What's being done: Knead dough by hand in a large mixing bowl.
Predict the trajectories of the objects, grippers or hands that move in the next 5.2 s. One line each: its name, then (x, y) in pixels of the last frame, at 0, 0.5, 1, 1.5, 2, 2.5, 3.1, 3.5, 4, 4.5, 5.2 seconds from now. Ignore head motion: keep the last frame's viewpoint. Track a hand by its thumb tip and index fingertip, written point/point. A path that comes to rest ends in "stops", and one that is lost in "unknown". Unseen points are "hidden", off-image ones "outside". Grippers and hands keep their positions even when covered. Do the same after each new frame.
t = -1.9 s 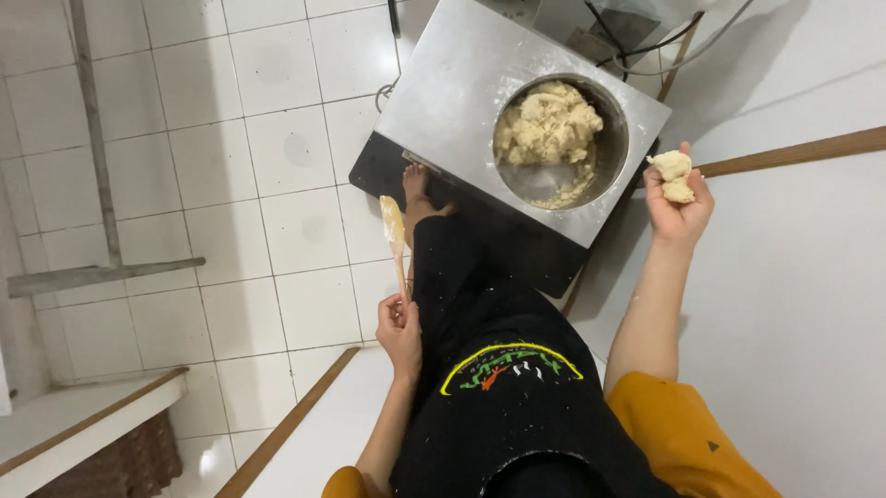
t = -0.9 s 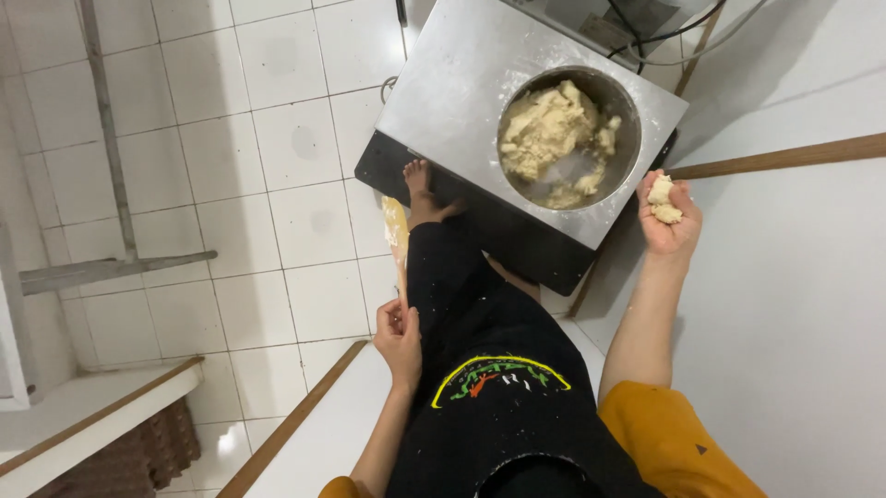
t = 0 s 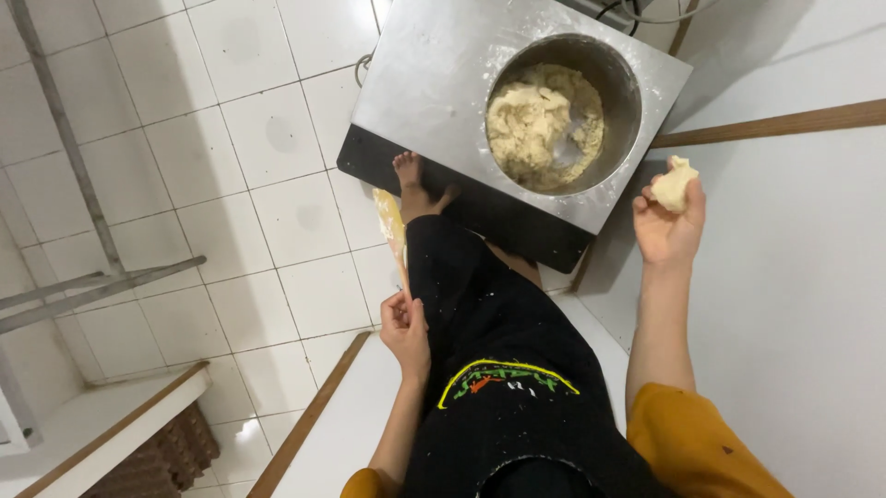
yellow spatula with pink handle: (399, 249) (403, 246) (405, 247) (436, 226) (456, 144) (480, 183) (498, 217) (554, 209) (606, 159) (554, 186) (574, 160)
small lump of dough: (673, 185) (663, 204) (616, 172) hidden hidden hidden hidden hidden hidden hidden hidden
left hand: (419, 300)/(409, 294) (420, 299)/(412, 293) (422, 298)/(413, 292) (449, 266)/(455, 259) (423, 270)/(401, 253) (434, 249)/(412, 232) stops
right hand: (692, 175)/(672, 161) (682, 178)/(675, 173) (647, 157)/(627, 150) (468, 312)/(456, 282) (466, 185)/(465, 187) (504, 228)/(502, 223) (523, 255)/(530, 245) (568, 255)/(576, 246) (620, 190)/(617, 181) (568, 195)/(569, 199) (586, 172)/(585, 175)

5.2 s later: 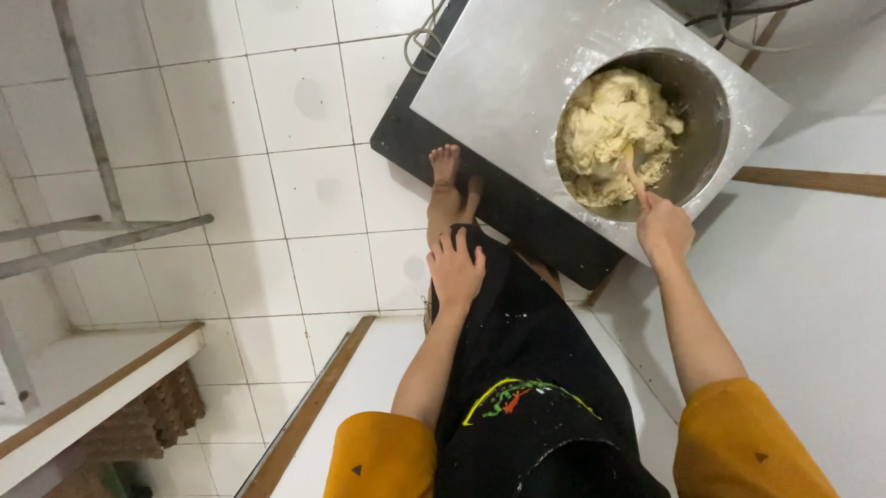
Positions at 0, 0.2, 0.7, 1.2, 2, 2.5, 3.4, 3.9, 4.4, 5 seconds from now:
yellow spatula with pink handle: (635, 181) (642, 177) (694, 196) (644, 170) (634, 187) (641, 196) (639, 187) (669, 192) (661, 198) (711, 200)
right hand: (648, 197)/(644, 198) (648, 207)/(650, 194) (713, 242)/(716, 225) (650, 201)/(651, 195) (648, 209)/(646, 207) (650, 218)/(650, 210) (650, 215)/(647, 207) (665, 221)/(668, 217) (673, 233)/(675, 221) (712, 243)/(716, 231)

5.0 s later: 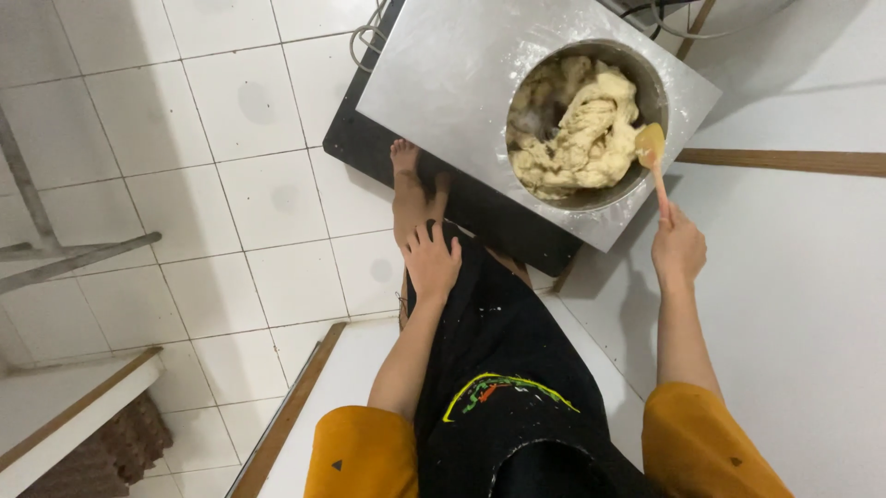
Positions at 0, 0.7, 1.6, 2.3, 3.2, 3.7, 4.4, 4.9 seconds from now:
yellow spatula with pink handle: (658, 176) (613, 148) (444, 83) stops
large mass of pale yellow dough: (584, 137) (584, 137) (572, 67) (561, 105) (563, 17) (569, 30) (563, 107) outside
left hand: (455, 238)/(435, 223) (461, 241)/(441, 225) (430, 67)/(412, 37) (432, 70)/(412, 40) (433, 79)/(414, 52) (430, 76)/(410, 49) (425, 76)/(409, 50) (431, 66)/(417, 37)
right hand: (663, 217)/(666, 206) (618, 202)/(624, 184) (577, 174)/(604, 128) (547, 212)/(584, 181) (536, 147)/(555, 129) (542, 169)/(550, 175) (514, 185)/(521, 186) (549, 104)/(561, 96)

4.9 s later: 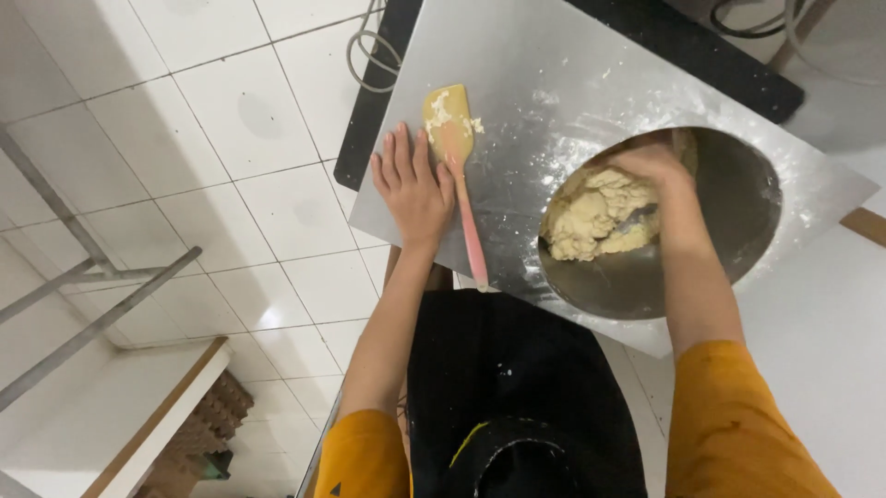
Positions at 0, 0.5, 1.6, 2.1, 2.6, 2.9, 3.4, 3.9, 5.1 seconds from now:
large mass of pale yellow dough: (598, 213) (617, 203) (603, 217) (628, 205) (630, 200) (607, 209) (614, 215) (624, 210) (621, 198)
left hand: (439, 164)/(419, 133) (440, 161)/(421, 130) (437, 164)/(419, 134) (439, 153)/(420, 121) (434, 153)/(415, 123) (434, 145)/(415, 113) (433, 147)/(413, 114) (430, 157)/(412, 125) (429, 146)/(409, 115)
right hand: (602, 164)/(622, 142) (585, 267)/(584, 257) (584, 161)/(590, 157) (558, 239)/(569, 232) (550, 218)/(565, 191) (649, 157)/(686, 142) (581, 166)/(607, 132) (561, 241)/(579, 245) (562, 231)/(566, 219)

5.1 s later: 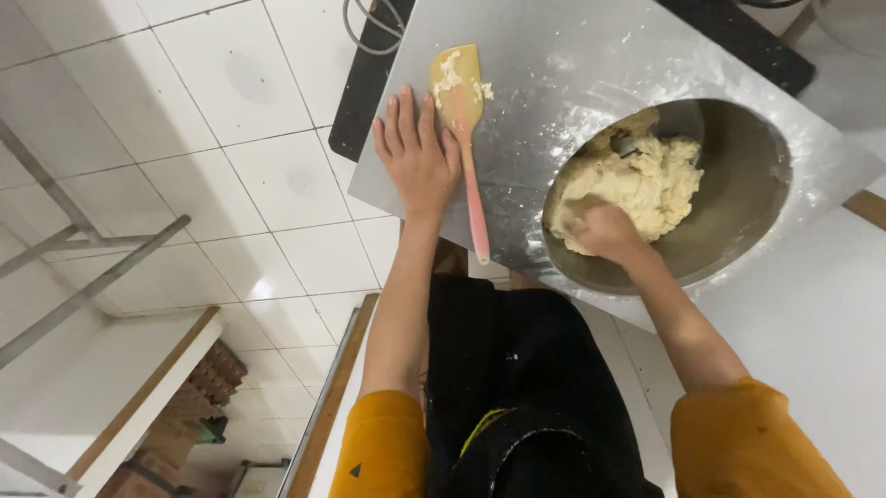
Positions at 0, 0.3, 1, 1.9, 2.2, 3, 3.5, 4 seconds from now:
large mass of pale yellow dough: (631, 190) (625, 197) (636, 191) (632, 194) (632, 184) (654, 168) (637, 183) (647, 174)
left hand: (444, 130)/(425, 97) (444, 123)/(426, 89) (443, 112)/(427, 79) (437, 121)/(421, 87) (438, 117)/(422, 83) (434, 116)/(419, 83) (431, 120)/(416, 86) (427, 121)/(412, 89)
right hand: (570, 221)/(574, 209) (572, 125)/(573, 105) (605, 243)/(613, 245) (659, 134)/(658, 127) (639, 153)/(640, 148) (628, 216)/(633, 216) (642, 142)/(642, 131) (565, 239)/(585, 229)

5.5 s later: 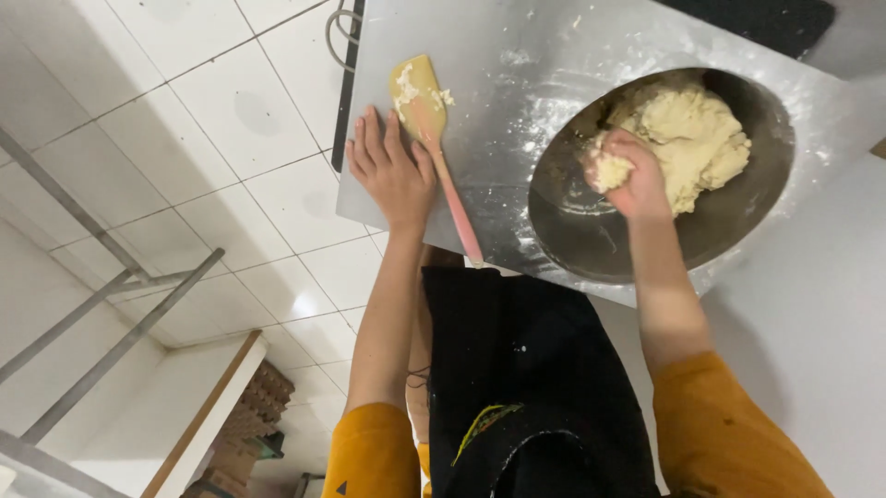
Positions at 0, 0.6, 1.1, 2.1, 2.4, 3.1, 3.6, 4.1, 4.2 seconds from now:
large mass of pale yellow dough: (688, 140) (688, 140) (658, 144) (687, 133) (674, 124) (610, 140) (619, 130) (619, 131) (624, 138)
left hand: (414, 144)/(390, 114) (420, 137)/(398, 108) (420, 134)/(396, 106) (427, 140)/(404, 111) (426, 134)/(401, 105) (425, 124)/(401, 93) (428, 117)/(404, 86) (436, 125)/(411, 95) (439, 125)/(415, 94)
right hand: (615, 144)/(611, 149) (710, 169)/(718, 168) (662, 119)/(668, 117) (709, 175)/(729, 151) (684, 121)/(728, 120) (552, 144)/(558, 135) (607, 185)/(614, 191) (553, 146)/(563, 135) (553, 143)/(562, 132)

